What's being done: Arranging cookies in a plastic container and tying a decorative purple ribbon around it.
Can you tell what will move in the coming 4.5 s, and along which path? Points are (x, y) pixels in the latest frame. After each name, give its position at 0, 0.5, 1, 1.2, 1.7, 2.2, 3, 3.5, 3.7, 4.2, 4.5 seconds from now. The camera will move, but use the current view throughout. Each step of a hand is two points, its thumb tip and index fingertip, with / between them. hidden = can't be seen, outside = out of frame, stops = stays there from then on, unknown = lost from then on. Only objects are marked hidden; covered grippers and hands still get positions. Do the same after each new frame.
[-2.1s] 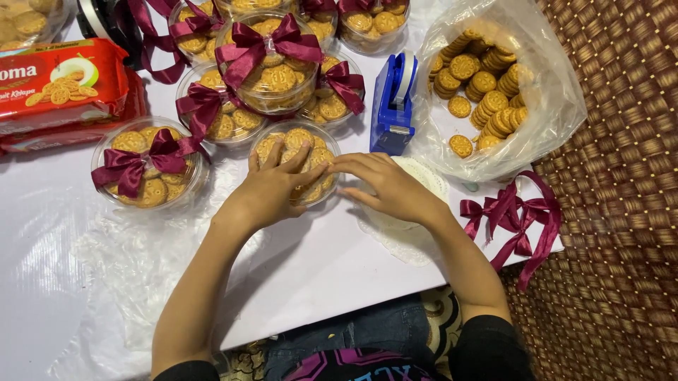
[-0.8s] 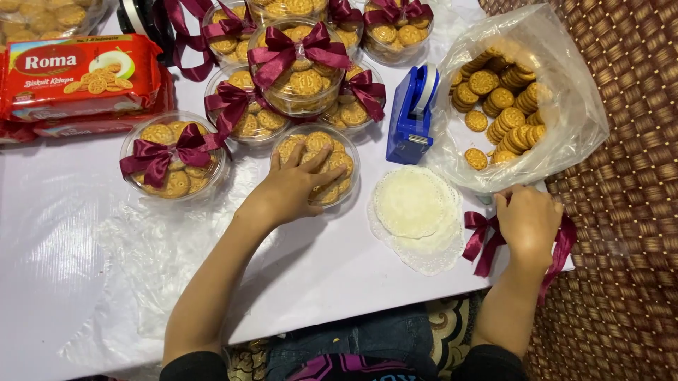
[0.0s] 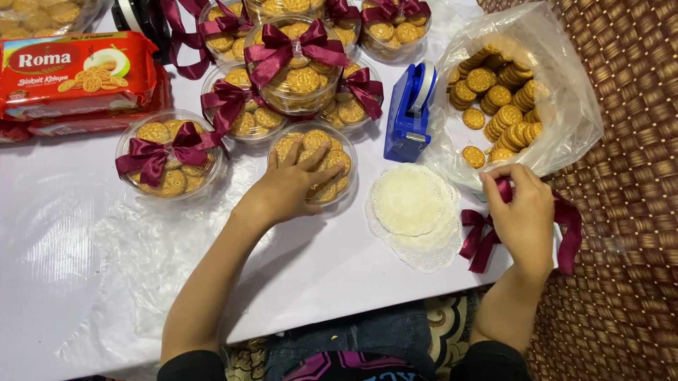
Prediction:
clear round container of cookies: (312, 165) (312, 165) (312, 165) (312, 165) (312, 165) (312, 165) (313, 167) (331, 170) (340, 183) (333, 199) (333, 198)
purple satin ribbon strip: (567, 214) (425, 188) (352, 182) (354, 188) (340, 214) (342, 223) (324, 218) (318, 219) (306, 224) (281, 221) (396, 190)
left hand: (319, 210)/(342, 164) (357, 229)/(364, 168) (328, 210)/(324, 210) (304, 218)/(314, 210) (271, 221)/(280, 211) (270, 231)/(275, 223) (270, 221)/(272, 197) (276, 226)/(273, 212) (283, 236)/(279, 212) (272, 221)/(278, 206) (267, 209)/(272, 207)
right hand: (485, 178)/(490, 179) (360, 200)/(359, 196) (370, 199)/(365, 182) (379, 199)/(377, 174) (392, 194)/(381, 200) (386, 209)/(380, 204) (327, 223)/(330, 142) (352, 217)/(345, 155) (366, 227)/(350, 164) (366, 244)/(337, 183) (407, 190)/(402, 161)

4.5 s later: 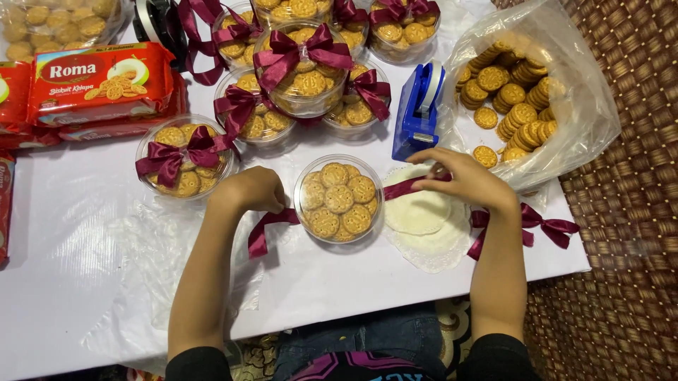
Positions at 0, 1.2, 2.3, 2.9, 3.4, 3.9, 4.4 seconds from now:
purple satin ribbon strip: (396, 189) (390, 183) (324, 195) (282, 188) (283, 200) (282, 201) (276, 201)
left hand: (275, 209)/(280, 207) (322, 199)/(332, 187) (318, 207)/(314, 174) (277, 190)/(278, 189) (268, 188)/(280, 184) (259, 191)/(269, 191) (258, 193)/(266, 193)
right hand: (412, 190)/(408, 161) (401, 172)/(399, 164) (345, 197)/(343, 187) (357, 187)/(349, 177) (366, 184)/(365, 174) (371, 178)/(371, 175) (347, 192)/(345, 181)

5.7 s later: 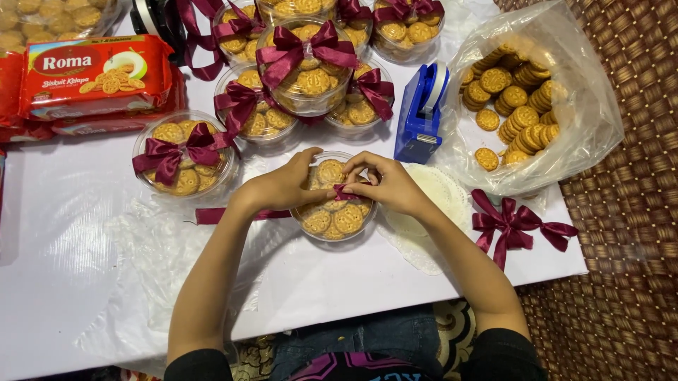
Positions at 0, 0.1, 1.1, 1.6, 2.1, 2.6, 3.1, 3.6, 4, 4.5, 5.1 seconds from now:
purple satin ribbon strip: (275, 214) (276, 214) (357, 191) stops
right hand: (346, 193)/(345, 172) (346, 193)/(345, 172) (426, 126)/(427, 124) (424, 124)/(427, 127) (436, 129)/(435, 132) (432, 146)/(428, 150) (428, 152)/(425, 153) (423, 160)/(422, 160) (419, 158)/(419, 158) stops

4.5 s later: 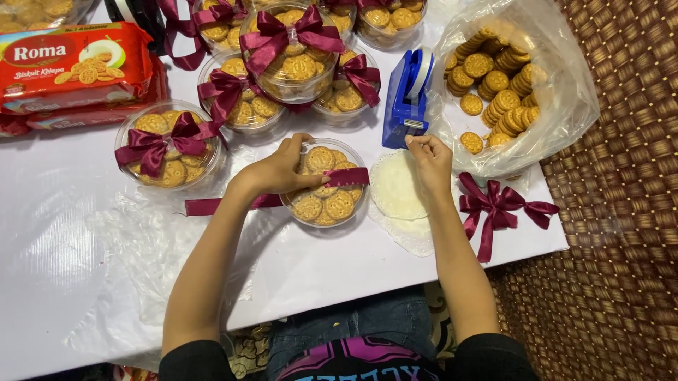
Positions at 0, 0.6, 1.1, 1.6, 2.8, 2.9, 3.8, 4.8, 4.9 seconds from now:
piece of clear tape: (410, 132) (410, 133) (409, 133) (409, 138) (329, 177) stops
right hand: (405, 137)/(406, 139) (408, 139)/(409, 141) (406, 139)/(407, 141) (405, 142)/(405, 143) (334, 193)/(336, 182) (334, 192)/(336, 182) (331, 188)/(331, 163) (321, 174)/(327, 133) (322, 172)/(329, 130)

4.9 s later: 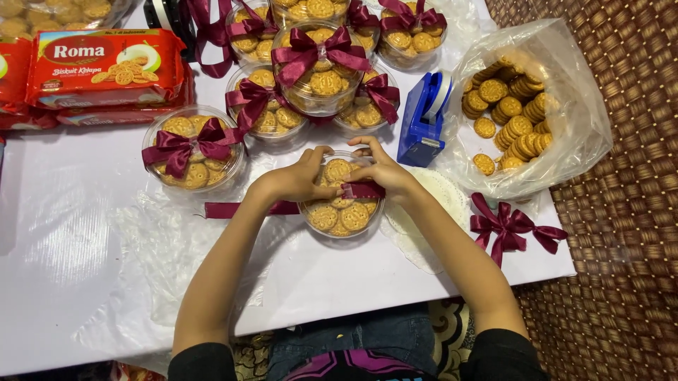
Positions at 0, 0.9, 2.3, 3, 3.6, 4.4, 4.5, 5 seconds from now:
purple satin ribbon strip: (363, 189) (368, 190) (329, 189) (339, 191) (336, 192) (339, 193) (340, 194) (345, 192)
left hand: (339, 197)/(331, 156) (305, 138)/(301, 116) (313, 191)/(312, 187) (327, 194)/(322, 194) (332, 191)/(328, 176) (338, 193)/(332, 156) stops
right hand: (338, 184)/(347, 144) (257, 199)/(263, 198) (326, 194)/(323, 186) (362, 175)/(360, 172) (346, 191)/(349, 185) (350, 192)/(354, 176) (354, 190)/(355, 169) (430, 130)/(434, 131)

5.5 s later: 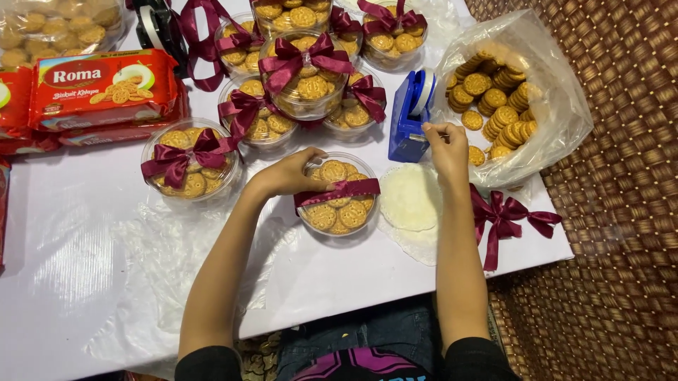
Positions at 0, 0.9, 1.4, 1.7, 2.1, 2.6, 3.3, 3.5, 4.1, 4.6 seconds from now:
piece of clear tape: hidden (419, 138) (419, 144) (417, 144) (416, 143) (416, 147) (342, 187) stops
right hand: (427, 127)/(428, 130) (420, 143)/(418, 146) (419, 151)/(419, 152) (417, 152)/(418, 153) (415, 148)/(415, 151) (413, 152)/(414, 155) (349, 190)/(347, 185) (344, 195)/(346, 186) stops

